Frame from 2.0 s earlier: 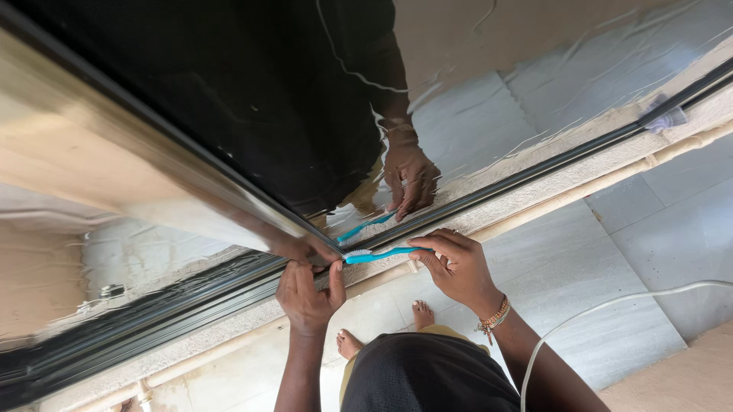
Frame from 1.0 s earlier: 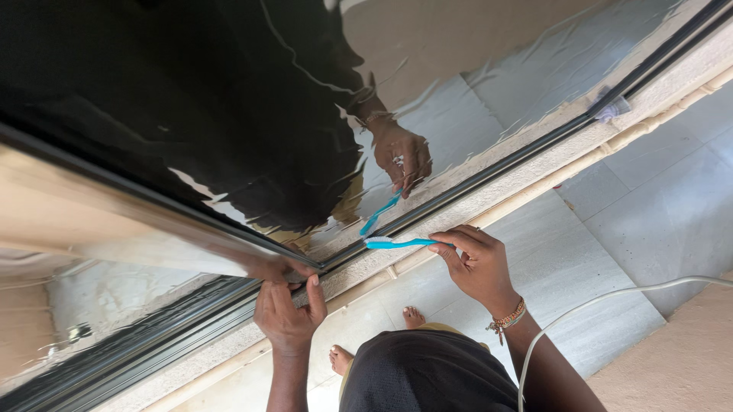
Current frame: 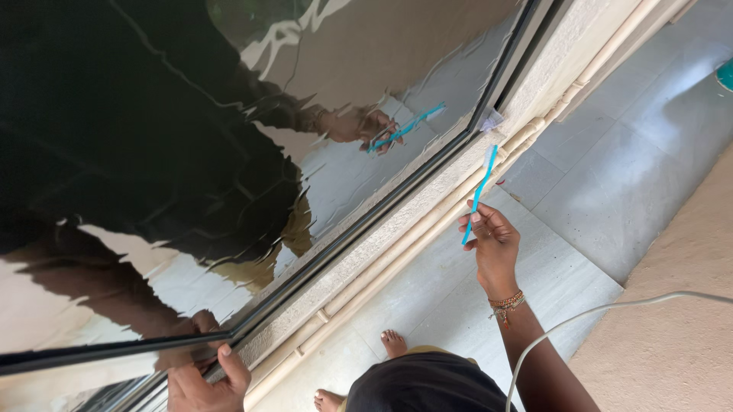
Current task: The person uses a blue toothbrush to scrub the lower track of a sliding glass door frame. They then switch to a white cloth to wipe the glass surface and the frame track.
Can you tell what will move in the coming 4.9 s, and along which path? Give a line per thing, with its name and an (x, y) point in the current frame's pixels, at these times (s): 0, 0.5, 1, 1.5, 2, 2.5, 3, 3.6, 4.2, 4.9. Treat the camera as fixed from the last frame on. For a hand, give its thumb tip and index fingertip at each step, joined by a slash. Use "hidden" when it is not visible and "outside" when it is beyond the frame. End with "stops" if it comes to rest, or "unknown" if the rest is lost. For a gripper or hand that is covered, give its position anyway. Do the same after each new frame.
blue toothbrush: (479, 192) (470, 183) (472, 164) (492, 119) (592, 16) (526, 64) (476, 171) (511, 77) (532, 5) (537, 6)
left hand: (215, 341)/(182, 331) (206, 342)/(195, 340) (217, 343)/(191, 337) (216, 345)/(183, 332) (219, 345)/(185, 336) (216, 343)/(179, 337) (219, 339)/(179, 334) (218, 350)/(183, 339) (222, 345)/(189, 335) (219, 342)/(182, 335)
right hand: (472, 214)/(469, 204) (464, 208)/(469, 190) (465, 191)/(475, 172) (483, 148)/(494, 130) outside (510, 87)/(531, 62) (469, 189)/(474, 173) (490, 107)/(506, 80) (527, 10)/outside (531, 11)/outside

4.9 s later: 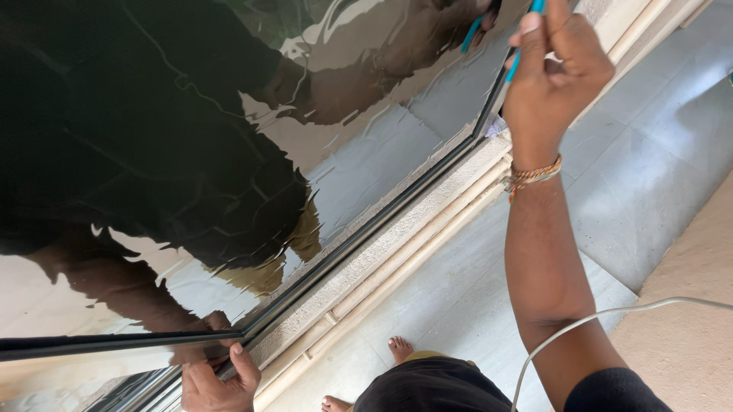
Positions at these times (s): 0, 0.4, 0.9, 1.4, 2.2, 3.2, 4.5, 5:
blue toothbrush: (536, 9) (414, 61) (531, 17) (493, 24) (494, 107) outside (234, 163) (117, 155)
left hand: (229, 338)/(194, 330) (230, 339)/(206, 337) (225, 342)/(196, 330) (228, 341)/(195, 332) (229, 338)/(199, 334) (229, 337)/(199, 332) (237, 322)/(217, 327) (233, 326)/(212, 331)
right hand: (530, 14)/outside (424, 115)/(432, 94) (524, 23)/outside (484, 53)/(501, 21) (478, 137)/(490, 116) outside (173, 136)/(69, 149) (240, 141)/(186, 172)

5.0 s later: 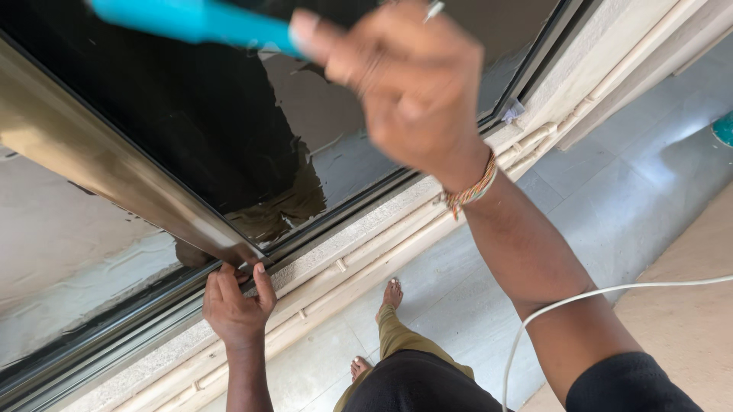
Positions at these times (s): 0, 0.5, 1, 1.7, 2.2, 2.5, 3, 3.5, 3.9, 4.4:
blue toothbrush: (269, 34) (418, 11) (482, 61) (442, 1) (422, 34) (414, 40) (506, 29) (419, 75) (559, 24) (494, 17)
right hand: (357, 52)/(323, 59) (411, 29)/outside outside (451, 33)/outside (423, 72)/(439, 41) (435, 74)/(430, 43) (499, 48)/(524, 16) (432, 100)/(434, 75) (556, 30)/(566, 13) unknown

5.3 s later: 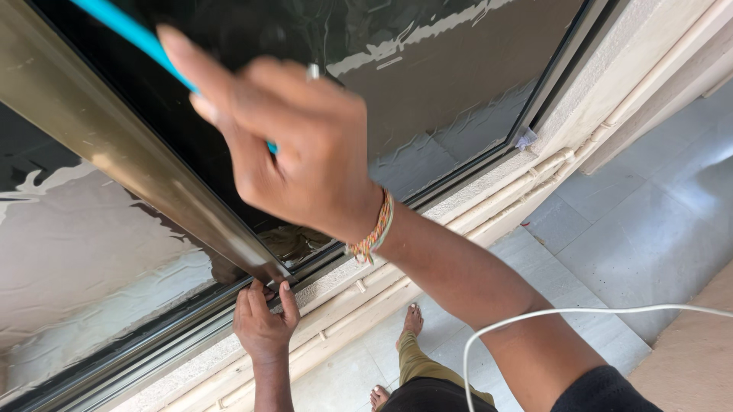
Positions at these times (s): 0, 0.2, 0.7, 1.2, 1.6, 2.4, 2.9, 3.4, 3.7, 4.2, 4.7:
blue toothbrush: (155, 51) (141, 19) (510, 30) (219, 84) (420, 32) outside outside outside outside outside (232, 21)
left hand: (281, 281)/(263, 281) (281, 280)/(263, 280) (275, 279)/(258, 279) (279, 277)/(262, 276) (273, 278)/(256, 279) (260, 286)/(243, 287) (257, 288)/(243, 290) (256, 288)/(241, 290) (257, 289)/(241, 287) (260, 286)/(245, 287) (261, 283)/(247, 278)
right hand: (226, 107)/(196, 70) (196, 57)/(165, 24) outside/(517, 4) (288, 119)/(260, 87) (478, 11)/outside outside outside (494, 5)/outside outside outside (297, 68)/(274, 24)

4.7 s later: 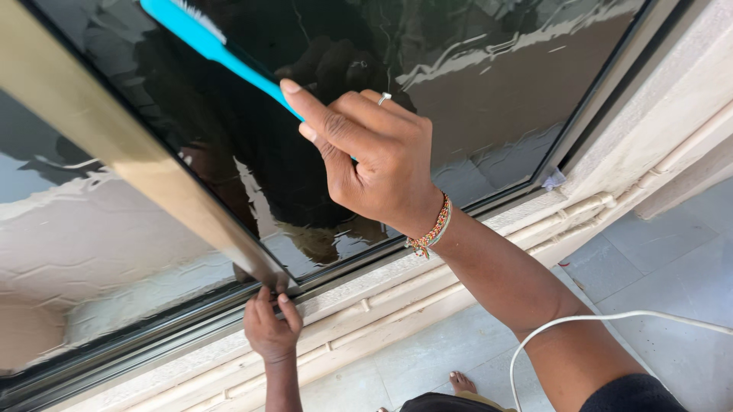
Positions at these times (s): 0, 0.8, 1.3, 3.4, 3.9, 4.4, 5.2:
blue toothbrush: (258, 80) hidden hidden hidden (593, 28) (269, 69) (561, 101)
left hand: (278, 293)/(266, 287) (286, 296)/(272, 285) (282, 291)/(268, 283) (265, 294)/(250, 303) (262, 296)/(246, 302) (269, 297)/(248, 298) (260, 291)/(241, 298)
right hand: (316, 119)/(293, 86) (183, 36)/(218, 91) unknown

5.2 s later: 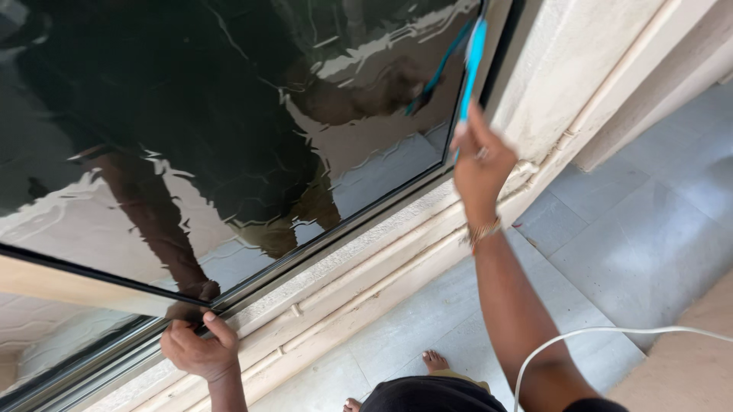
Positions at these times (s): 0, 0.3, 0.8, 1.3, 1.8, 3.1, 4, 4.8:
blue toothbrush: (470, 82) (443, 197) (459, 214) (434, 207) (428, 199) (434, 158) (429, 175) (412, 186)
left hand: (207, 311)/(189, 320) (203, 308)/(186, 322) (197, 317)/(183, 326) (191, 314)/(181, 330) (188, 318)/(180, 332) (187, 322)/(179, 334) (186, 326)/(179, 339) (169, 332)/(157, 339)
right hand: (463, 125)/(473, 100) (444, 219)/(447, 205) (457, 233)/(450, 229) (428, 218)/(422, 219) (421, 210)/(417, 210) (421, 174)/(419, 176) (419, 188)/(419, 189) (406, 204)/(406, 204)

